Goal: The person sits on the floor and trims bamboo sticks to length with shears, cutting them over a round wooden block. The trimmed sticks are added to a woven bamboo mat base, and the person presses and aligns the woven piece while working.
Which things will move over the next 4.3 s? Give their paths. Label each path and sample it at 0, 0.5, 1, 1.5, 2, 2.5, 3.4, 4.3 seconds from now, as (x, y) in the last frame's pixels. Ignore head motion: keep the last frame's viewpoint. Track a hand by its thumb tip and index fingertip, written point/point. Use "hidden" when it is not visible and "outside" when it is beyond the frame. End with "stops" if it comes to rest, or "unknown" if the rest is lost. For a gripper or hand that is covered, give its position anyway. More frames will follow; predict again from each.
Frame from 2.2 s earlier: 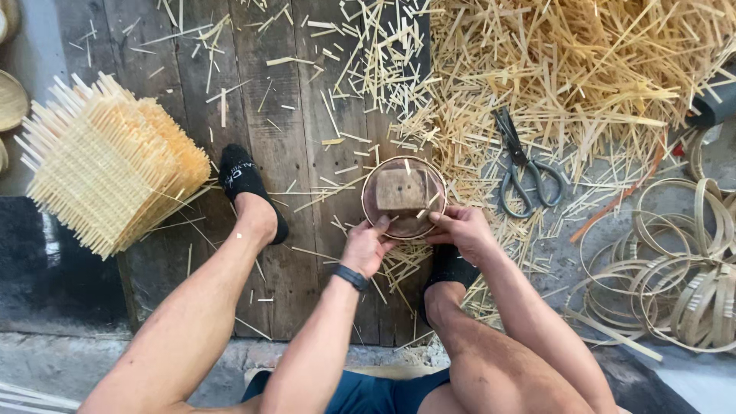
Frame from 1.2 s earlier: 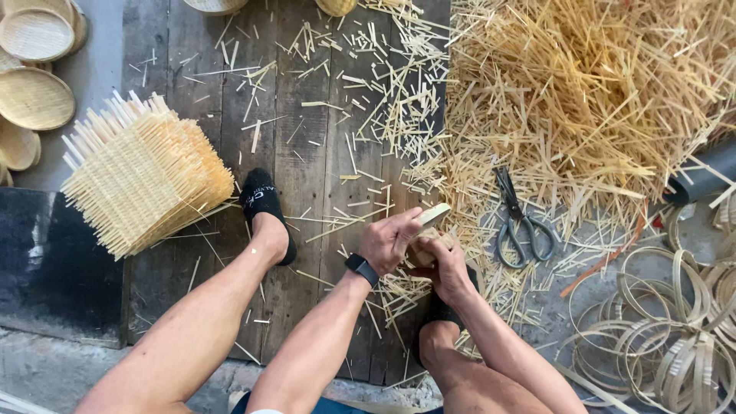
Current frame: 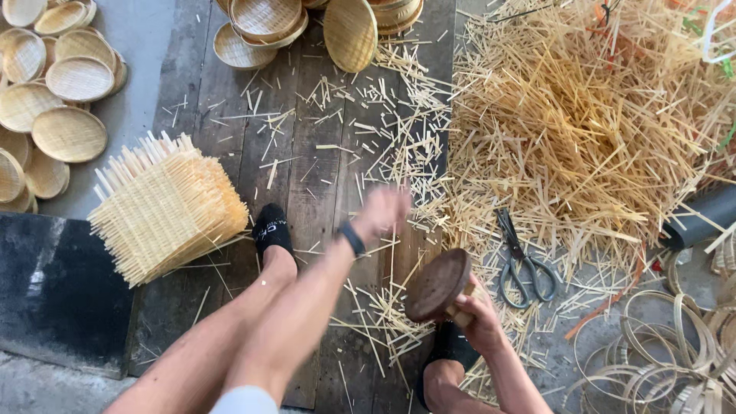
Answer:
round wooden block with handle: (439, 286) (405, 258) (406, 255) (406, 255) (406, 255) hidden hidden hidden
stack of woven bamboo mats: (159, 209) (159, 209) (160, 197) (220, 184) (222, 191) (224, 205) stops
woven bamboo mat: hidden hidden hidden hidden hidden (411, 245) (403, 268) (397, 271)
left hand: (400, 196)/(412, 211) (363, 236)/(357, 219) (191, 238)/(175, 213) (261, 219)/(245, 191) (245, 220)/(235, 196) (377, 281)/(392, 263) (370, 264)/(360, 236) (396, 317)/(405, 281)
right hand: (462, 297)/(452, 269) (434, 268)/(427, 274) (450, 278)/(441, 279) (449, 279)/(440, 279) (450, 281)/(440, 281) (468, 263)/(447, 263) (436, 270)/(438, 266) (569, 342)/(592, 349)

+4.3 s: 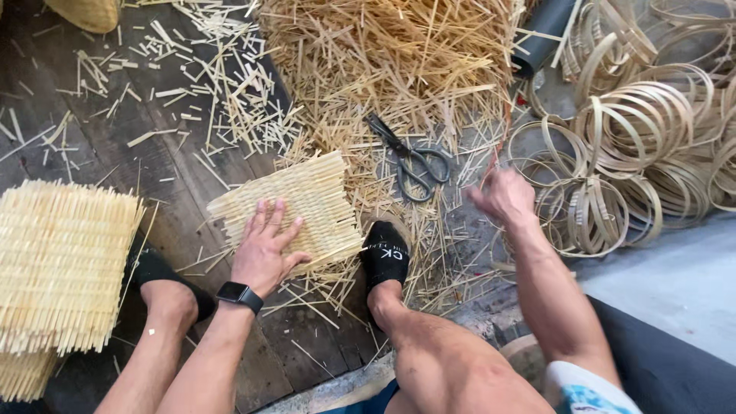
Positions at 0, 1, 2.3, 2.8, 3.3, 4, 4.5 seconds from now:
thin bamboo hoop: hidden (313, 219) (241, 221) (255, 207) (299, 197) (292, 197) (300, 196)
left hand: (309, 257)/(301, 219) (228, 201)/(247, 182) (140, 188)/(180, 200) (181, 187)/(201, 192) (258, 207)/(252, 193) (251, 202)/(244, 195) (260, 204)/(251, 197)
right hand: (472, 192)/(492, 187) (347, 163)/(336, 143) (271, 139)/(285, 168) (290, 164)/(298, 180) (330, 175)/(331, 165) stops

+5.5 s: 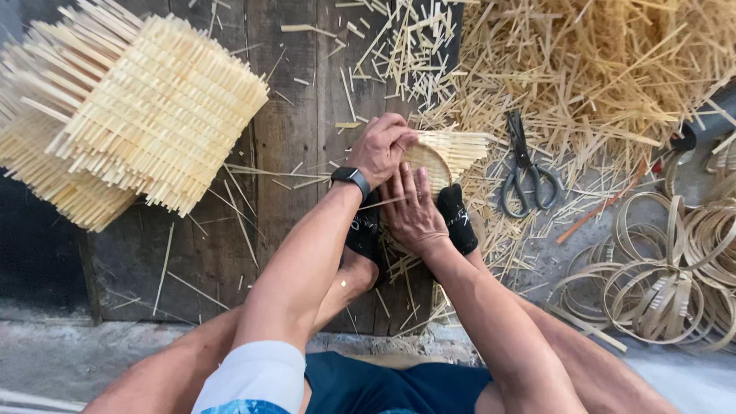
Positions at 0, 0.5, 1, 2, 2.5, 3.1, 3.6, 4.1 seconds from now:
round wooden block with handle: hidden hidden hidden hidden (433, 156) (398, 169) (410, 164) (410, 171)
woven bamboo mat: (423, 173) (410, 181) (406, 180) (398, 180) (439, 150) (410, 169) (422, 168) (415, 177)
large metal shears: (523, 167) (523, 167) (523, 167) (523, 167) (523, 167) (514, 168) (533, 190) (461, 198)
left hand: (409, 138)/(410, 135) (409, 136)/(405, 139) (409, 131)/(400, 139) (363, 152)/(364, 156) (414, 154)/(422, 139) (423, 190)/(382, 140) (414, 201)/(415, 145) (418, 200)/(416, 147)
right hand: (384, 209)/(383, 174) (416, 142)/(418, 142) (425, 128)/(428, 137) (374, 133)/(390, 136) (602, 194)/(611, 186) (499, 199)/(513, 183) (494, 211)/(493, 217) (444, 218)/(456, 231)

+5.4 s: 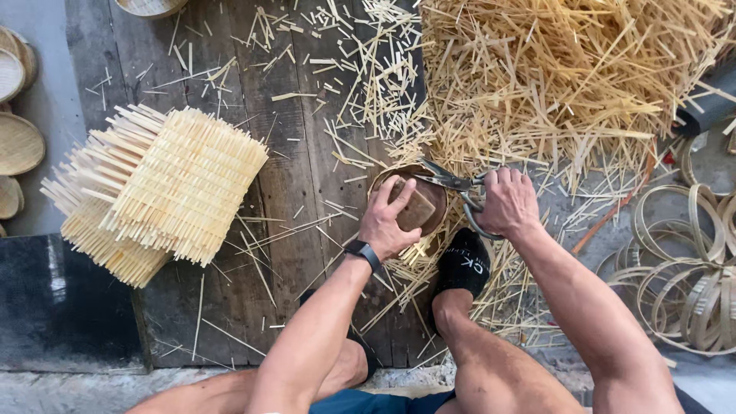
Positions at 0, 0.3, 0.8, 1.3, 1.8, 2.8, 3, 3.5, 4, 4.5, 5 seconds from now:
round wooden block with handle: (411, 202) (405, 199) (406, 203) (404, 207) (399, 203) (394, 199) (397, 200) (396, 202) (398, 207) (406, 224) (406, 224)
woven bamboo mat: (409, 202) (404, 200) (403, 204) (398, 207) (396, 200) (394, 194) (397, 197) (396, 201) (397, 205) (406, 219) (409, 219)
large metal shears: (462, 187) (476, 190) (456, 186) (463, 190) (463, 188) (465, 187) (455, 182) (459, 187) (477, 179) (517, 172) (517, 172)
left hand: (416, 230)/(412, 178) (426, 220)/(399, 176) (416, 222)/(412, 182) (405, 228)/(417, 192) (419, 222)/(412, 185) (420, 221)/(400, 174) (419, 222)/(406, 175) (403, 227)/(410, 183) (397, 230)/(414, 194) (405, 187)/(399, 179) (391, 175)/(386, 171)
right hand: (481, 199)/(498, 185) (483, 202)/(506, 187) (477, 201)/(494, 183) (481, 198)/(491, 182) (477, 198)/(489, 184) (474, 197)/(492, 181) (470, 200)/(485, 180) (476, 196)/(493, 187) (489, 196)/(504, 197) (444, 212)/(447, 200) (452, 193)/(446, 193)

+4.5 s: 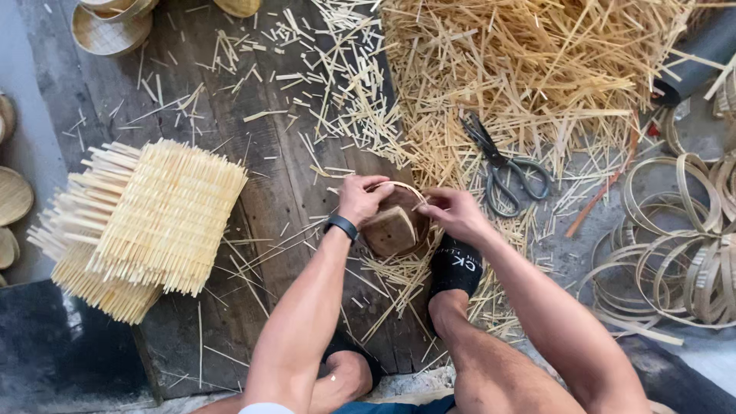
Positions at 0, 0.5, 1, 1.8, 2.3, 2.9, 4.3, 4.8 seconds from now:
round wooden block with handle: (392, 225) (392, 225) (394, 220) (387, 200) (394, 195) (397, 180) (428, 216) (385, 197)
woven bamboo mat: (394, 220) (397, 219) (395, 218) (388, 203) (393, 182) (394, 155) hidden hidden
left hand: (389, 187)/(383, 179) (374, 177)/(369, 173) (364, 214)/(356, 209) (371, 220)/(370, 216) (391, 195)/(381, 174) (375, 152)/(378, 148) (340, 114)/(347, 128) (327, 187)/(317, 182)
right hand: (431, 208)/(433, 195) (437, 187)/(431, 189) (425, 211)/(427, 208) (422, 210)/(421, 218) (402, 197)/(411, 187) (390, 190)/(407, 182) (452, 218)/(430, 215) (411, 193)/(404, 192)

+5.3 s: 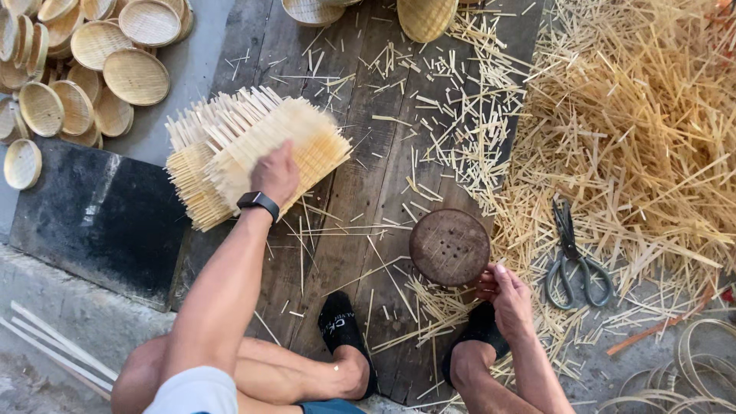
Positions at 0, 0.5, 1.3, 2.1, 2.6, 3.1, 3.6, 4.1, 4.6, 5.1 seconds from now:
stack of woven bamboo mats: (276, 155) (279, 175) stops
woven bamboo mat: (279, 152) (279, 158) (459, 253) (457, 271) (458, 259) stops
thin bamboo hoop: hidden hidden hidden hidden (647, 361) (671, 329) (514, 347) (507, 359) (463, 240) (454, 274)
left hand: (292, 156)/(289, 140) (302, 211)/(294, 186) (434, 300)/(446, 276) (397, 257)/(394, 242) (347, 225)/(336, 211) (434, 266)/(445, 249) (509, 275)/(528, 290) (433, 200)/(452, 272) (387, 182)/(406, 195) (432, 209)/(417, 226)
right hand: (500, 268)/(486, 267) (501, 272)/(488, 268) (492, 265)/(492, 254) (505, 279)/(513, 275) (615, 379)/(607, 378) (711, 410)/(692, 396) (551, 329)/(575, 309) (484, 285)/(459, 265) (574, 219)/(525, 226) (506, 232)/(507, 256)

